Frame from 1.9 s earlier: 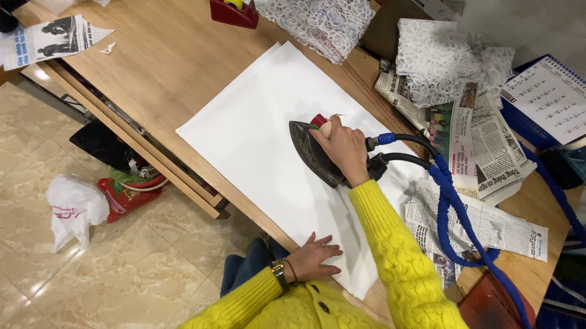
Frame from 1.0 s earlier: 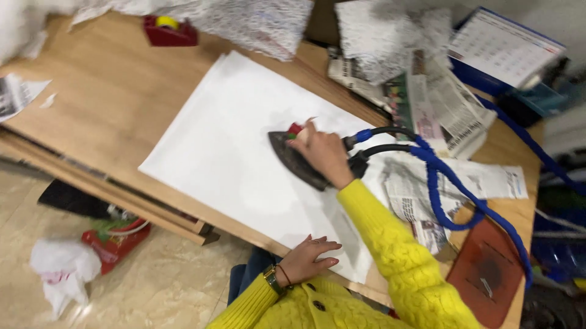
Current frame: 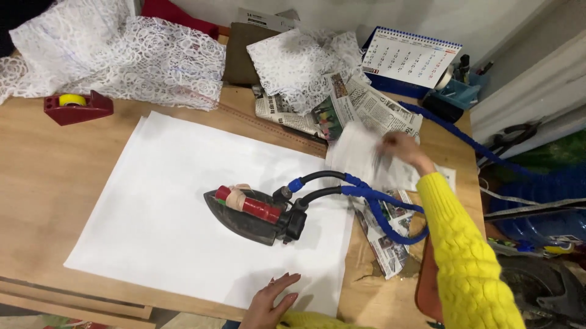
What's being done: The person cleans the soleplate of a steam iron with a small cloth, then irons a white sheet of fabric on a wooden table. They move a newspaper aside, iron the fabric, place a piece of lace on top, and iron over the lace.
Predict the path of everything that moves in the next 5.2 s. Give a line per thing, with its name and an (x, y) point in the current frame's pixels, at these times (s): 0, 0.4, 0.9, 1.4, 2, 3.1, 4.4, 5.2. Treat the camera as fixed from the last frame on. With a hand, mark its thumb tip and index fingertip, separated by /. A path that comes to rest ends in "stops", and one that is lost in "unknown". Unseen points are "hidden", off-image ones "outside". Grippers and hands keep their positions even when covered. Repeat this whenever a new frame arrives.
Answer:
black steam iron with red handle: (254, 212) (254, 212) (254, 212) (254, 212) (262, 217) (233, 225) (231, 247) (247, 238)
long cut newspaper pieces: (385, 164) (376, 161) (423, 68) (384, 76) (373, 80) stops
wooden desk drawer: (78, 309) (78, 309) (78, 309) (78, 309) (78, 309) outside hidden hidden
left hand: (294, 294)/(299, 275) (298, 293)/(300, 274) (297, 293)/(301, 276) (296, 296)/(298, 278) (290, 322)/(285, 299) (64, 288)/(99, 273) (180, 259)/(182, 246) (193, 226)/(183, 204)
right hand: (379, 148)/(380, 147) (362, 143)/(369, 135) (390, 48)/(388, 42) (364, 91)/(380, 56) (247, 224)/(241, 189) (202, 217)/(227, 207) (193, 248)/(223, 230) (215, 242)/(233, 219)

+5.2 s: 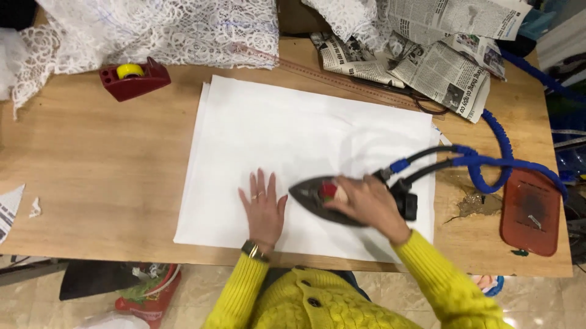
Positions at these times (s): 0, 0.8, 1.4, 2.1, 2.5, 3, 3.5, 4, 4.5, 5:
black steam iron with red handle: (346, 199) (329, 202) (276, 146) (263, 185) (268, 147) (269, 173) (287, 190) (291, 152) (275, 219) (266, 164)
left hand: (287, 194)/(273, 174) (174, 219)/(154, 200) (229, 220)/(209, 198) (213, 226)/(190, 202) (201, 223)/(176, 208) (193, 220)/(187, 213) (213, 225)/(213, 217) (214, 231)/(214, 226) (203, 231)/(204, 224) (184, 236)/(184, 229)
right hand: (325, 207)/(334, 183) (297, 204)/(312, 185) (246, 127)/(259, 118) (231, 187)/(254, 168) (238, 135)/(261, 125) (235, 169)/(260, 156) (244, 191)/(268, 166) (245, 139)/(271, 130) (230, 231)/(250, 210) (217, 160)/(244, 147)

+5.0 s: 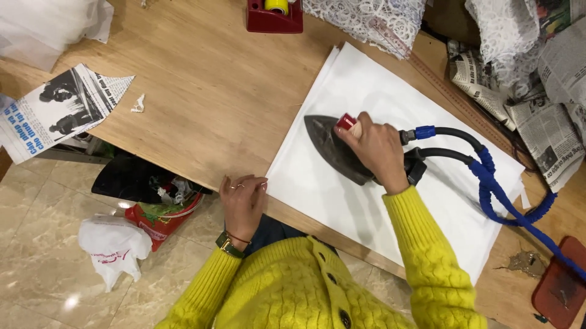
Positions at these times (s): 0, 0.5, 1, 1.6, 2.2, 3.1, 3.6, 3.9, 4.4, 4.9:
black steam iron with red handle: (354, 149) (345, 189) (372, 146) (374, 137) (382, 146) (428, 135) stops
left hand: (264, 187)/(266, 180) (281, 182)/(283, 174) (283, 185)/(283, 177) (296, 190)/(299, 177) (299, 197)/(302, 179) (309, 201)/(312, 185) (343, 197)/(343, 175) (368, 167)/(374, 144) (339, 175)/(336, 143) (347, 217)/(349, 188)
right hand: (335, 131)/(359, 128) (319, 189)/(341, 180) (356, 125)/(380, 129) (360, 116)/(384, 116) (367, 125)/(390, 127) (426, 105)/(443, 116) (430, 100)/(446, 108) (428, 100)/(445, 109) (429, 98)/(446, 108) (424, 105)/(443, 110)

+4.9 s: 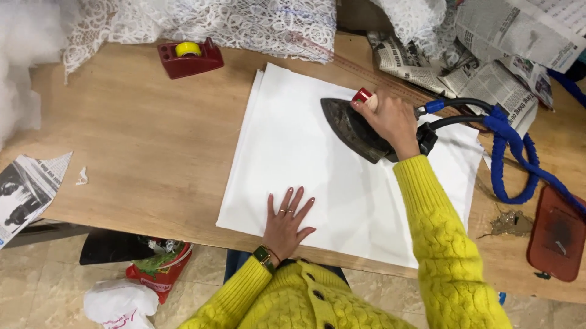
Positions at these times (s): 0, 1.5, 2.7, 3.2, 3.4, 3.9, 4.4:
black steam iron with red handle: (369, 129) (417, 177) (450, 156) (444, 178) (448, 167) (451, 165) (433, 218)
left hand: (317, 228)/(314, 199) (340, 244)/(343, 220) (404, 284)/(394, 279) (398, 273)/(392, 262) (401, 274)/(395, 263) (398, 270)/(397, 253) (353, 249)/(351, 232)
right hand: (353, 104)/(377, 102) (399, 160)/(416, 162) (441, 136)/(456, 124) (430, 171)/(448, 162) (434, 150)/(451, 144) (438, 148)/(452, 151) (414, 222)/(431, 206)

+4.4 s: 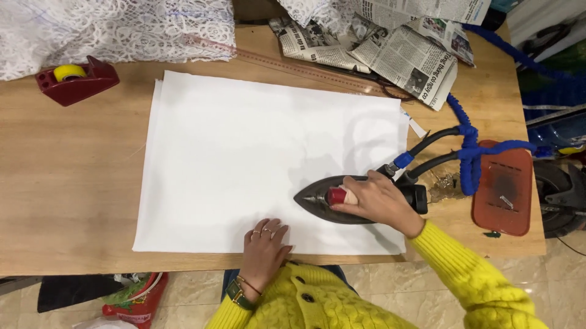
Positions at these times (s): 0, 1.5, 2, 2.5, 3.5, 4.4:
black steam iron with red handle: (353, 199) (363, 232) (269, 224) (197, 215) (258, 199) (350, 182)
left hand: (290, 245)/(286, 228) (209, 233)/(194, 215) (160, 245)/(142, 228) (128, 245)/(119, 234) (175, 245)/(159, 228) (212, 205)/(192, 183)
right hand: (333, 207)/(350, 187) (344, 252)/(359, 230) (237, 243)/(254, 219) (155, 233)/(180, 205) (228, 193)/(255, 177) (333, 160)/(356, 158)

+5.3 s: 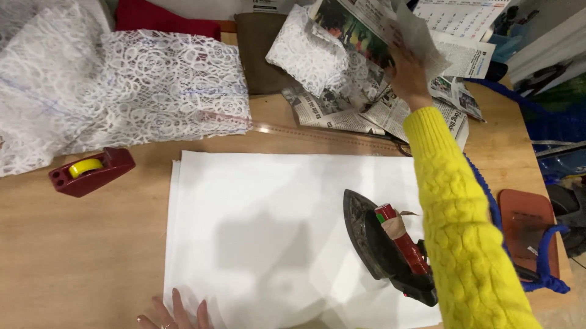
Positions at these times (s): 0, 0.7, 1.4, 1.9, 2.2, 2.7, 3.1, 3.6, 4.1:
triangular white lace piece: hidden (392, 50) (410, 25) (397, 29) (271, 251) (243, 260) (235, 264) (250, 256) (237, 239)
newspaper piece with colour photo: (355, 32) (338, 21) (338, 21) (338, 21) (338, 21) hidden hidden hidden hidden
left hand: (202, 301)/(174, 291) (212, 293)/(189, 282) (219, 289)/(196, 276) (228, 292)/(205, 275) (195, 286)/(223, 271) (207, 286)/(202, 275) (197, 286)/(200, 281) (220, 280)/(221, 280) (199, 280)/(195, 279)
right hand: (389, 69)/(386, 47) (407, 38)/(397, 44) outside (414, 16)/(413, 10) (260, 244)/(253, 238) (282, 241)/(277, 222) (284, 215)/(288, 206) (302, 208)/(300, 194) (316, 188)/(317, 188)

